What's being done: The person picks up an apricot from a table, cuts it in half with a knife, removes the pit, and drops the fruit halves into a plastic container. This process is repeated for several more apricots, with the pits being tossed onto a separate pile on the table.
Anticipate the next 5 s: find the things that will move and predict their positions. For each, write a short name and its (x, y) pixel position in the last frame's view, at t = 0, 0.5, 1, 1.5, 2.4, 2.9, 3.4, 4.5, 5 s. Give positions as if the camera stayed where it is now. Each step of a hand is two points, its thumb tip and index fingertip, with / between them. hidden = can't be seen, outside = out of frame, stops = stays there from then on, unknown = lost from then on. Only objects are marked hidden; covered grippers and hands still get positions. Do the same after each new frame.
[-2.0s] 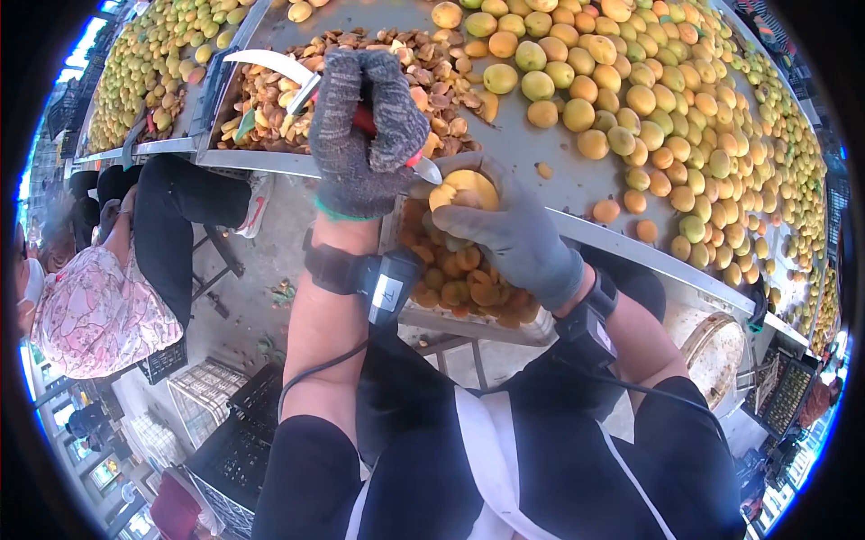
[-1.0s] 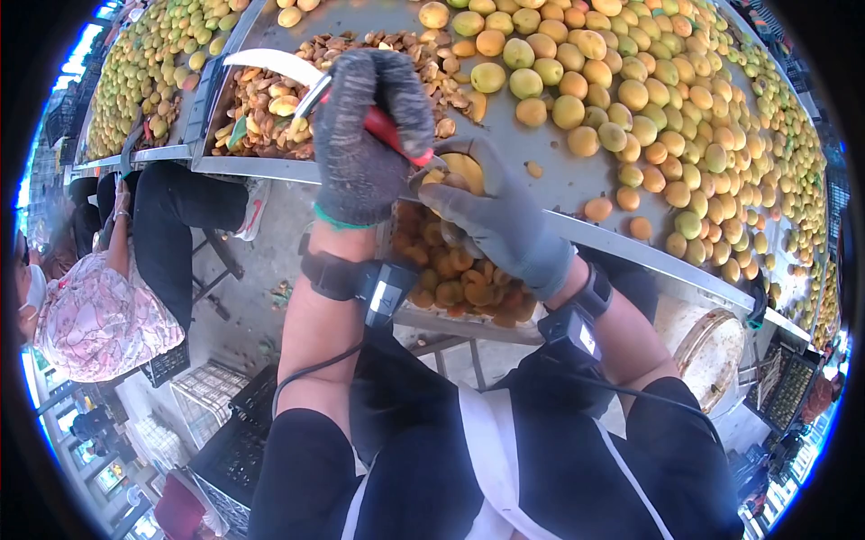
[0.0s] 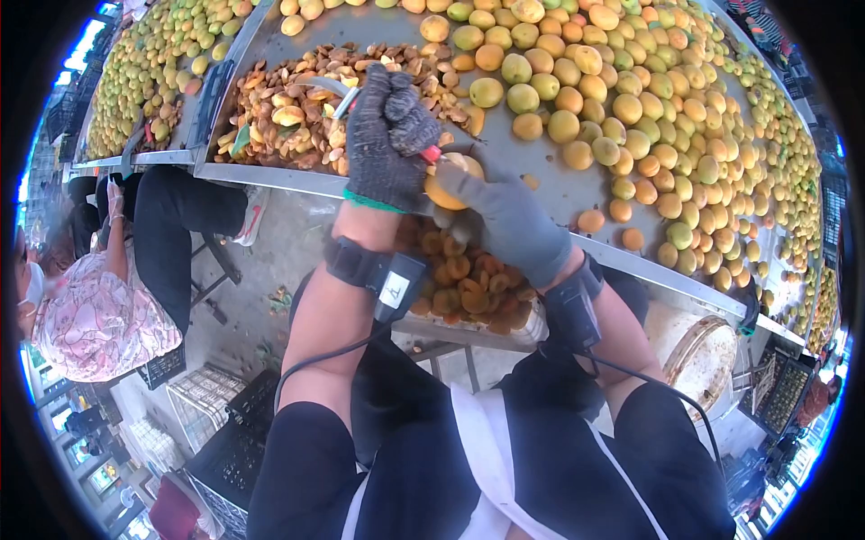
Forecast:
red-handled curved knife: (368, 108) (360, 115) (293, 120) (413, 152) (454, 321) (478, 351) (469, 346) (419, 347) (348, 339)
split orange apricot: (454, 182) (467, 171) (483, 277) hidden hidden hidden hidden hidden hidden
yellow apricot: hidden hidden hidden hidden hidden (735, 209) (715, 246) (430, 326) (381, 335)
left hand: (373, 66)/(401, 84) (351, 65)/(379, 80) (305, 78)/(330, 84) (454, 144)/(456, 157) (486, 321)/(484, 328) (499, 358)/(499, 365) (498, 344)/(494, 354) (438, 379)/(433, 352) (359, 354)/(344, 337)
right hand: (442, 171)/(442, 164) (467, 147)/(456, 153) (476, 270)/(470, 253) (709, 180)/(721, 170) (717, 219)/(720, 193) (713, 220)/(721, 196) (698, 272)/(723, 223) (421, 359)/(403, 307) (371, 349)/(355, 322)

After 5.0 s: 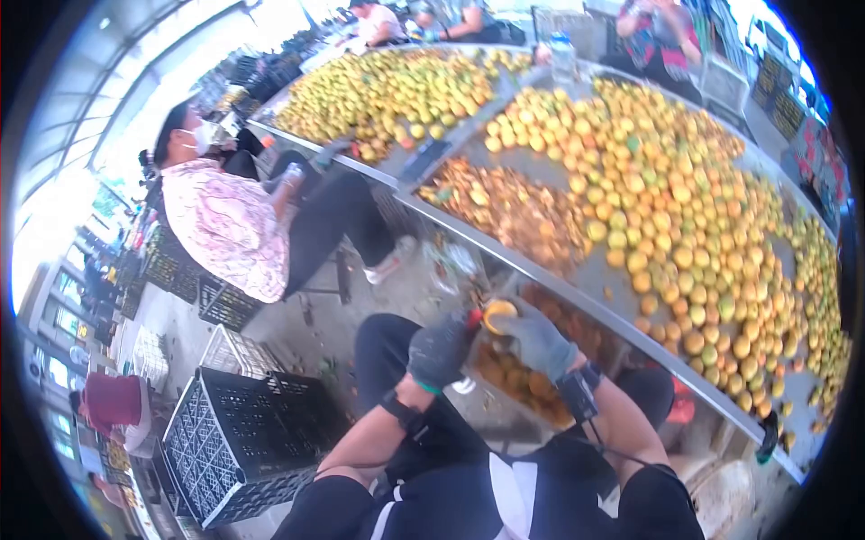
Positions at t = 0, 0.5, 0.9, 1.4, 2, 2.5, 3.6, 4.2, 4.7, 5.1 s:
red-handled curved knife: (473, 317) (458, 317) (464, 325) (460, 321) (463, 320) (450, 295) (461, 282) (435, 223) (447, 261) (441, 254)
yellow apricot: (500, 316) (494, 309) (494, 305) (495, 306) (500, 304) (503, 306) (515, 313) (502, 214) (487, 266) (514, 268)
left hand: (473, 331)/(472, 314) (452, 334)/(450, 316) (450, 337)/(447, 319) (442, 333)/(443, 315) (437, 329)/(443, 314) (430, 307)/(432, 294) (467, 309)/(474, 303) (443, 231)/(452, 244) (450, 275)/(461, 285) (448, 266)/(462, 268)
right hand: (492, 317)/(487, 305) (479, 321)/(483, 301) (475, 324)/(482, 296) (472, 326)/(487, 295) (478, 322)/(491, 291) (480, 324)/(493, 296) (512, 317)/(500, 305) (509, 191)/(491, 195) (488, 233)/(460, 240) (527, 252)/(505, 259)

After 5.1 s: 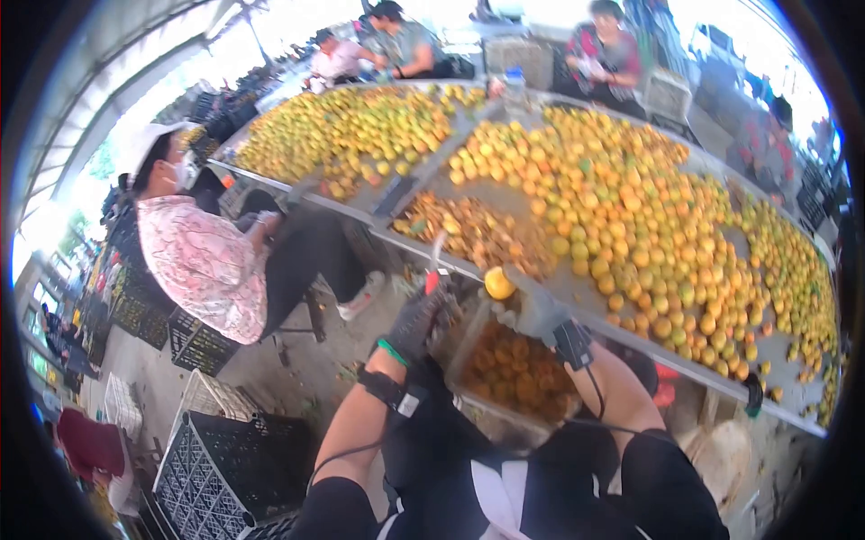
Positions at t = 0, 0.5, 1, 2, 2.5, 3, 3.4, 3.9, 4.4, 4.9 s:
red-handled curved knife: (432, 277) (510, 308) (534, 329) (541, 343) (540, 336) (540, 338) (537, 321) (560, 336) (557, 343) (557, 351)
yellow apricot: (499, 282) (553, 314) (564, 327) (566, 334) (563, 332) (565, 335) (580, 317) (605, 317) (610, 326) (607, 328)
left hand: (441, 286)/(452, 288) (516, 322)/(519, 314) (540, 346)/(536, 332) (541, 354)/(541, 337) (556, 363)/(549, 336) (547, 357)/(546, 340) (556, 338)/(553, 336) (567, 349)/(562, 320) (572, 357)/(558, 345) (565, 364)/(554, 350)
right hand: (509, 267)/(490, 275) (543, 326)/(534, 303) (549, 346)/(549, 318) (554, 352)/(551, 321) (549, 345)/(549, 323) (548, 347)/(560, 319) (565, 330)/(572, 307) (595, 334)/(591, 305) (596, 342)/(602, 310) (592, 347)/(598, 320)

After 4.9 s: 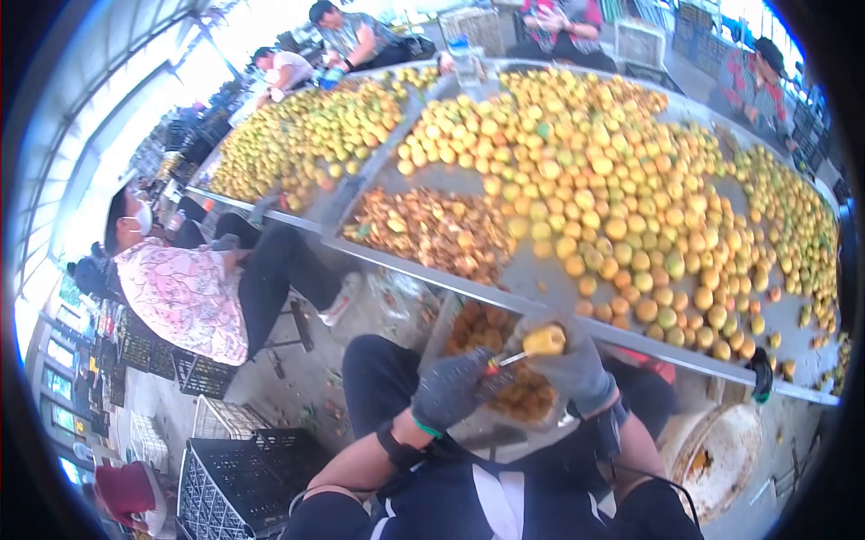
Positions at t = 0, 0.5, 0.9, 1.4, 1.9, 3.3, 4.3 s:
red-handled curved knife: (496, 364) (505, 366) (506, 343) (504, 343) (516, 332) (513, 325) (517, 322)
yellow apricot: (545, 342) (538, 351) (544, 324) (537, 323) (537, 313) (540, 306) (547, 306)
left hand: (505, 379)/(492, 364) (505, 375)/(500, 363) (511, 359)/(508, 349) (517, 355)/(511, 346) (518, 346)/(518, 327) (512, 335)/(513, 312) (513, 336)/(516, 316)
right hand: (526, 365)/(531, 333) (521, 373)/(525, 337) (523, 344)/(527, 304) (515, 338)/(518, 315) (521, 321)/(520, 306) (522, 321)/(526, 303) (526, 320)/(529, 292)

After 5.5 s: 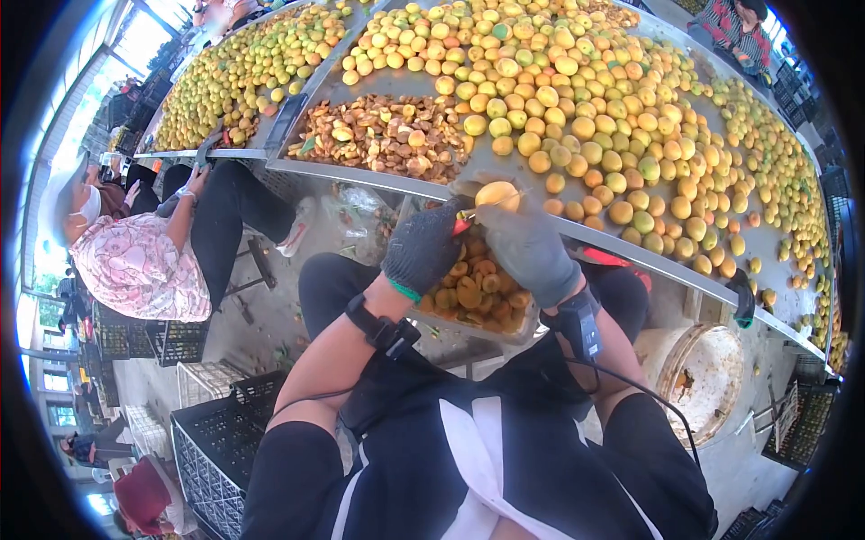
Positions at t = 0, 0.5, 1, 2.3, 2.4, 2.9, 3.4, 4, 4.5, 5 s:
red-handled curved knife: (464, 221) (436, 206) (424, 217) (436, 262) (436, 262) (447, 257) (459, 241) (431, 168) (428, 161) (422, 156)
yellow apricot: (497, 200) (514, 175) (513, 177) (495, 229) (495, 230) (491, 231) (500, 214) (462, 138) (446, 130) (446, 122)
left hand: (459, 235)/(457, 210) (456, 222)/(447, 221) (447, 227)/(440, 233) (442, 270)/(444, 250) (443, 268)/(445, 253) (445, 262)/(446, 245) (455, 249)/(461, 223) (429, 181)/(430, 158) (427, 175)/(430, 153) (435, 160)/(438, 151)
right hand: (474, 227)/(481, 188) (504, 176)/(496, 166) (533, 169)/(508, 152) (474, 260)/(472, 207) (476, 263)/(471, 210) (474, 261)/(472, 211) (491, 231)/(488, 192) (464, 134)/(443, 124) (447, 121)/(440, 136) (434, 124)/(440, 108)

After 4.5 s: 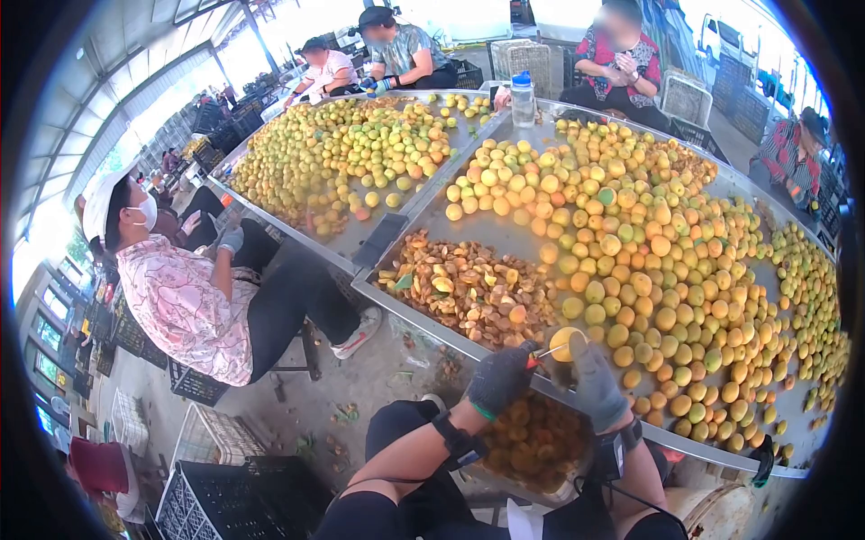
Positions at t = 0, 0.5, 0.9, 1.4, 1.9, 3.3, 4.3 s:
red-handled curved knife: (535, 356) (535, 357) (540, 356) (517, 318) (532, 344) hidden (532, 351)
yellow apricot: (568, 344) (575, 344) (586, 344) (596, 335) (577, 349) (557, 359) (582, 341)
left hand: (530, 367)/(537, 346) (545, 362)/(549, 351) (541, 359)/(545, 345) (546, 334)/(546, 331) (548, 343)/(544, 313) (560, 337)/(570, 327) (592, 393)/(594, 366)
right hand: (574, 341)/(558, 344) (566, 347)/(570, 324) (574, 348)/(578, 338) (577, 345)/(588, 329) (589, 338)/(568, 350) (572, 375)/(544, 357) (600, 339)/(586, 313)

